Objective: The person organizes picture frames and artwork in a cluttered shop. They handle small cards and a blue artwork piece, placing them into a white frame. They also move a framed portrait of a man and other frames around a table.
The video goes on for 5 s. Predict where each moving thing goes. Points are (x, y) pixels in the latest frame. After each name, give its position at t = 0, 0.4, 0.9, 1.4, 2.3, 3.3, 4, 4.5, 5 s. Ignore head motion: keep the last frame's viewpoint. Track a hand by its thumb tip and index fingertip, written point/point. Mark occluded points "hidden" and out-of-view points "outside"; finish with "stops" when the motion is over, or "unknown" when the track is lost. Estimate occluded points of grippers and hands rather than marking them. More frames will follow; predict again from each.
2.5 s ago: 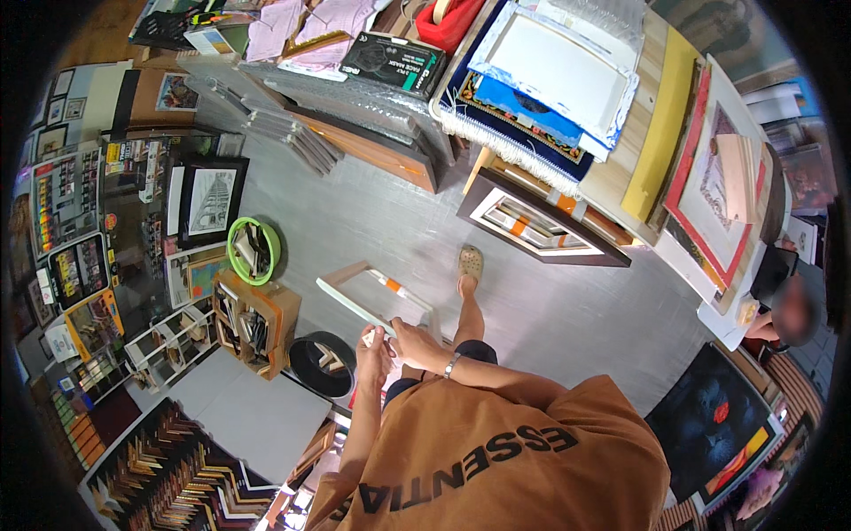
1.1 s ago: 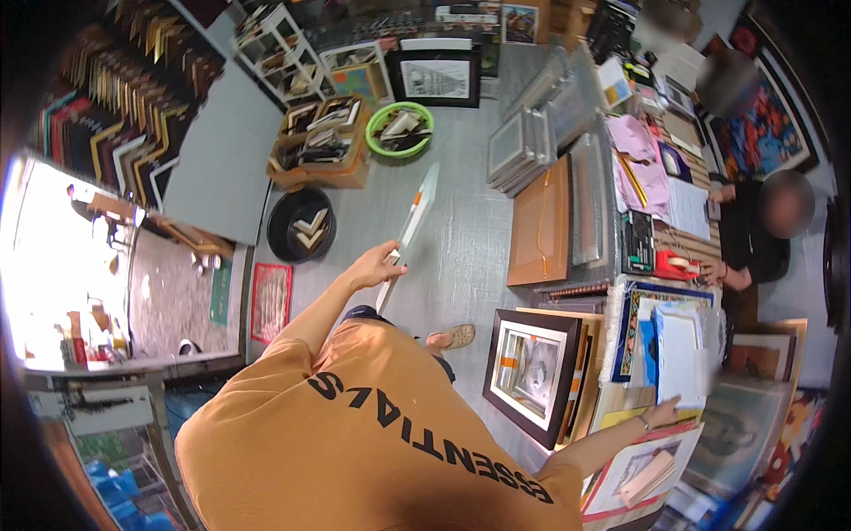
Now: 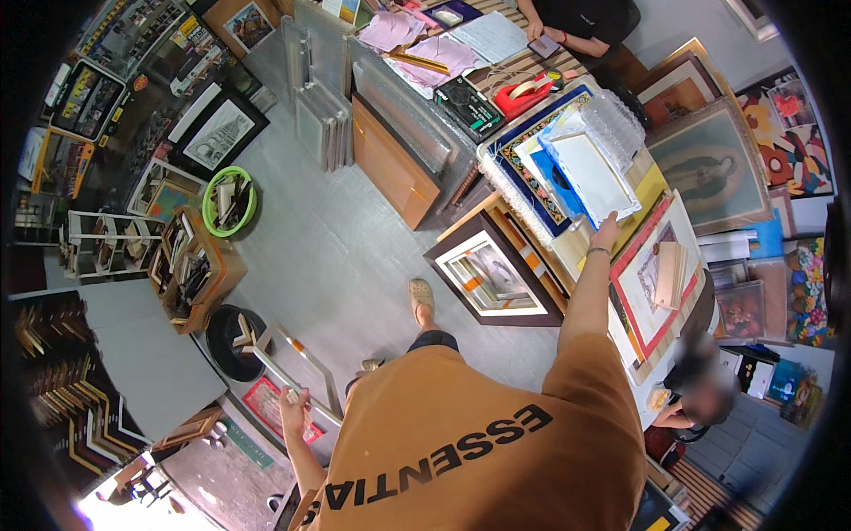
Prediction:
white picture frame: (293, 376) (304, 346) (318, 333) (316, 330) (302, 336) (312, 294) (310, 305) stops
blue swirl canvas painting: (590, 175) (590, 174) (590, 157) (596, 151) (387, 233) (345, 299) stops
small paper card: (293, 396) (296, 378) (303, 364) (301, 361) hidden hidden hidden hidden hidden
portrait photo of a man with backing prints: (561, 179) (561, 179) (561, 179) (561, 179) (561, 179) (561, 179) (572, 159) stops
left hand: (306, 390)/(299, 389) (309, 374)/(301, 367) (316, 362)/(310, 357) (315, 359)/(310, 355) (286, 354)/(285, 342) (303, 332)/(302, 299) (309, 333)/(302, 306) (314, 335)/(305, 311) (293, 346)/(291, 308)
right hand: (615, 209)/(608, 212) (603, 206)/(619, 205) (606, 213)/(619, 183) (636, 185)/(636, 169) (457, 213)/(446, 230) (408, 256)/(416, 253) (560, 203)/(576, 187) (571, 206)/(578, 190) (403, 267)/(391, 271)

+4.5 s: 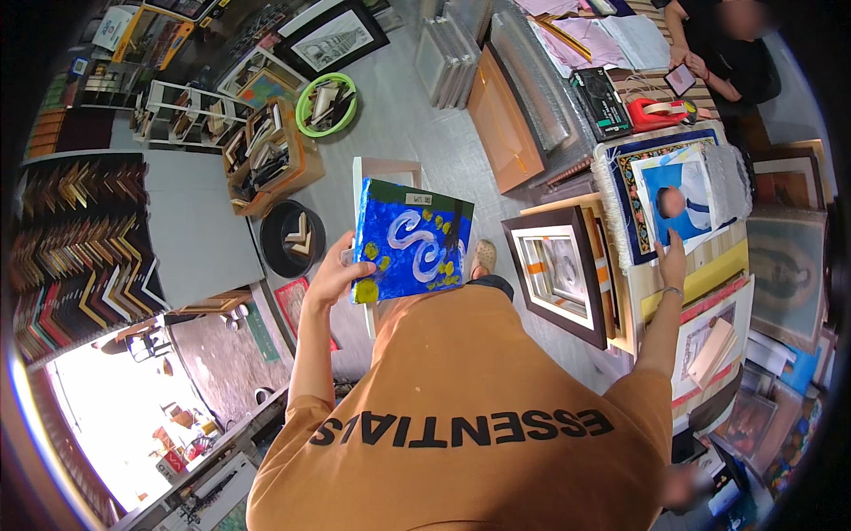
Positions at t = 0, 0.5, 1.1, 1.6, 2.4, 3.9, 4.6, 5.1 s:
white picture frame: (388, 239) (387, 239) (355, 262) (357, 257) (356, 262) (364, 235) (352, 233) (375, 255)
blue swirl canvas painting: (412, 242) (411, 243) (398, 252) (377, 260) (454, 225) (491, 281) (471, 281) (465, 306)
small paper card: hidden hidden hidden hidden (324, 270) (365, 292) (362, 306) (371, 261)
left hand: (373, 267)/(374, 239) (351, 273)/(361, 234) (301, 297)/(311, 279) (282, 312)/(291, 288) (346, 272)/(345, 255) (373, 298)/(366, 283) (372, 311)/(364, 297) (387, 273)/(382, 264)
right hand: (659, 241)/(671, 229) (483, 230)/(469, 229) (465, 208)/(447, 219) (443, 204)/(435, 227) (529, 213)/(512, 219) (539, 329)/(527, 326) (511, 312)/(505, 316) (476, 315)/(490, 311)

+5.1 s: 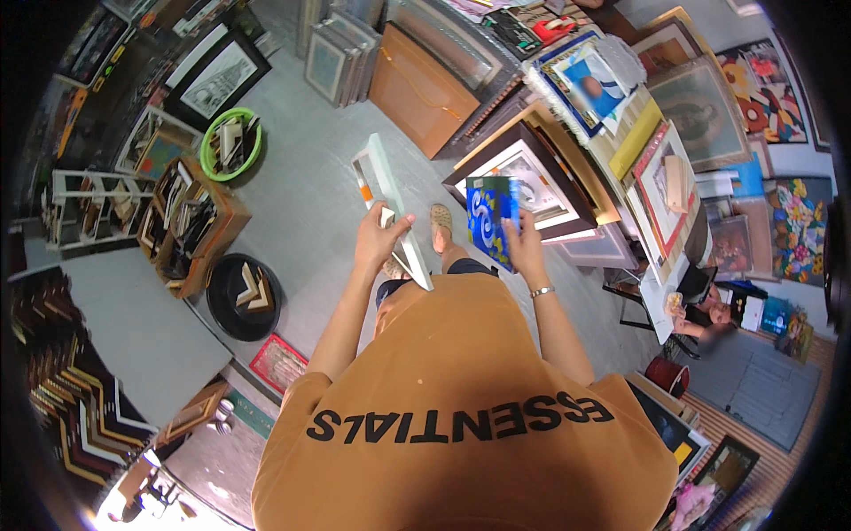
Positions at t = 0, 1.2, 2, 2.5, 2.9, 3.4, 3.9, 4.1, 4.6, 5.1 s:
white picture frame: (388, 210) (462, 197) (468, 198) (464, 196) (457, 192) (463, 209) (459, 214) (458, 210) (465, 196) (467, 180)
blue swirl canvas painting: (492, 220) (475, 199) (479, 194) (486, 188) (473, 188) (468, 190) (462, 187) (473, 190) (485, 189) (481, 177)
small paper card: (387, 218) (472, 224) (472, 226) (462, 216) (461, 221) (463, 232) (459, 237) (456, 234) (473, 238) (468, 221)
left hand: (412, 218)/(397, 218) (485, 226)/(483, 223) (480, 203)/(477, 211) (474, 198)/(469, 205) (470, 201)/(466, 210) (469, 208)/(467, 218) (462, 216)/(462, 223) (458, 213)/(458, 220) (467, 209)/(468, 217) (468, 187)/(466, 198)
right hand: (508, 220)/(515, 213) (483, 228)/(485, 202) (484, 214)/(486, 197) (493, 196)/(497, 191) (483, 204)/(484, 198) (480, 196)/(483, 189) (471, 195)/(472, 190) (481, 202)/(481, 192) (496, 215)/(491, 216) (490, 213)/(488, 198)

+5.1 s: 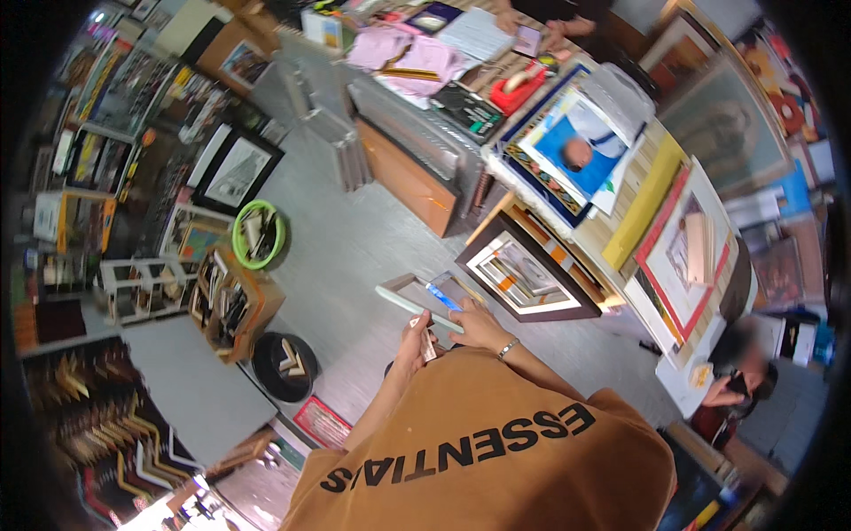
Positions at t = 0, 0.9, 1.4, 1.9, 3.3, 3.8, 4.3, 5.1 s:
white picture frame: (428, 303) (321, 336) (314, 356) (309, 359) outside outside outside outside
blue swirl canvas painting: (444, 297) (342, 330) (326, 363) (322, 365) outside outside outside outside
small paper card: (428, 345) (375, 326) (371, 337) (367, 330) (305, 501) (292, 509) (279, 522) (266, 508)
left hand: (427, 312)/(430, 320) (381, 310)/(379, 307) (373, 329)/(378, 326) (370, 319)/(373, 319) (286, 504)/(289, 499) (278, 511)/(282, 506) (266, 519)/(268, 514) (254, 505)/(254, 502)
right hand: (451, 336)/(453, 318) (391, 333)/(389, 311) (384, 352)/(373, 330) (377, 340)/(366, 314) (288, 494)/(278, 501) (271, 505)/(267, 513) (258, 514)/(253, 517) (247, 504)/(240, 506)

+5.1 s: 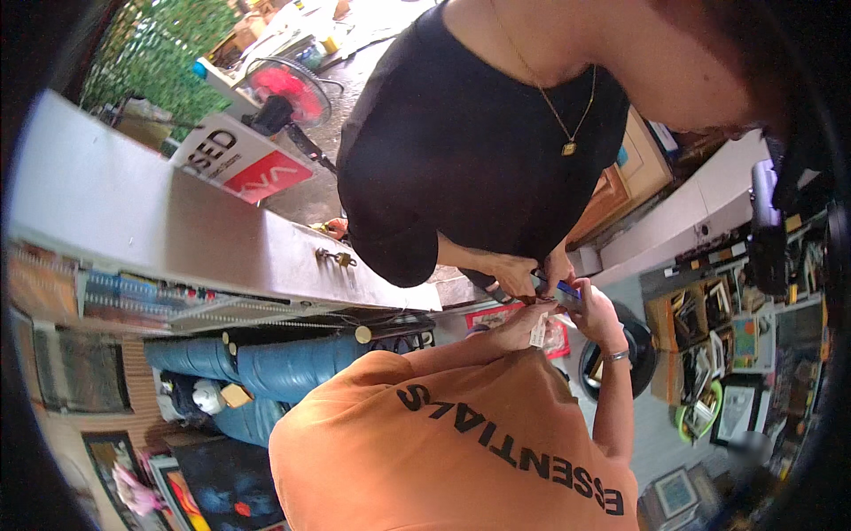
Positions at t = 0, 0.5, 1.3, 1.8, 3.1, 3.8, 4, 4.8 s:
white picture frame: (543, 284) (551, 278) (478, 62) hidden hidden hidden hidden hidden
blue swirl canvas painting: (564, 289) (570, 268) (470, 56) hidden hidden hidden hidden hidden
small paper card: (541, 329) (435, 381) (485, 249) (504, 220) (562, 166) (564, 466) (566, 506) outside
left hand: (555, 302)/(562, 311) (442, 415)/(487, 363) (480, 203)/(509, 210) (496, 186)/(515, 185) (560, 123)/(591, 133) (597, 461)/(580, 467) (595, 503)/(576, 509) outside
right hand: (573, 309)/(579, 284) (589, 257)/(596, 230) (567, 312)/(572, 305) (541, 420)/(544, 423) (558, 379)/(562, 376) (551, 468)/(594, 470) (550, 508)/(587, 515) outside

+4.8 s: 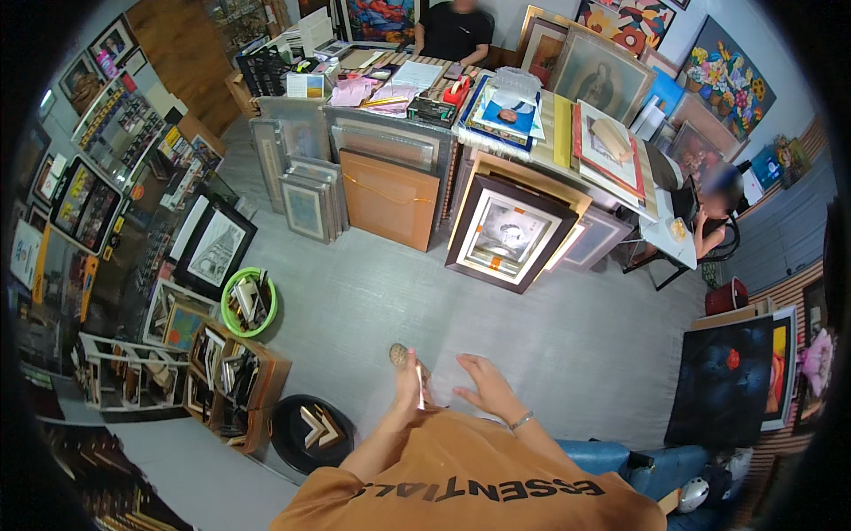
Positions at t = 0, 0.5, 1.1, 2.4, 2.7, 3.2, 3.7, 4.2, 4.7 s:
small paper card: (420, 386) (332, 318) (332, 292) hidden hidden (472, 154) hidden hidden hidden
left hand: (410, 349)/(421, 370) (311, 285)/(329, 300) (320, 265)/(331, 277) (432, 176)/(420, 183) (485, 133)/(485, 141) (475, 135)/(476, 138) stops
right hand: (455, 391)/(459, 360) (436, 298)/(438, 289) (516, 138)/(526, 142) (527, 142)/(528, 149) (521, 139)/(529, 147) (527, 141)/(528, 145) (527, 147)/(534, 150) (509, 115)/(515, 112) (503, 143)/(518, 128)

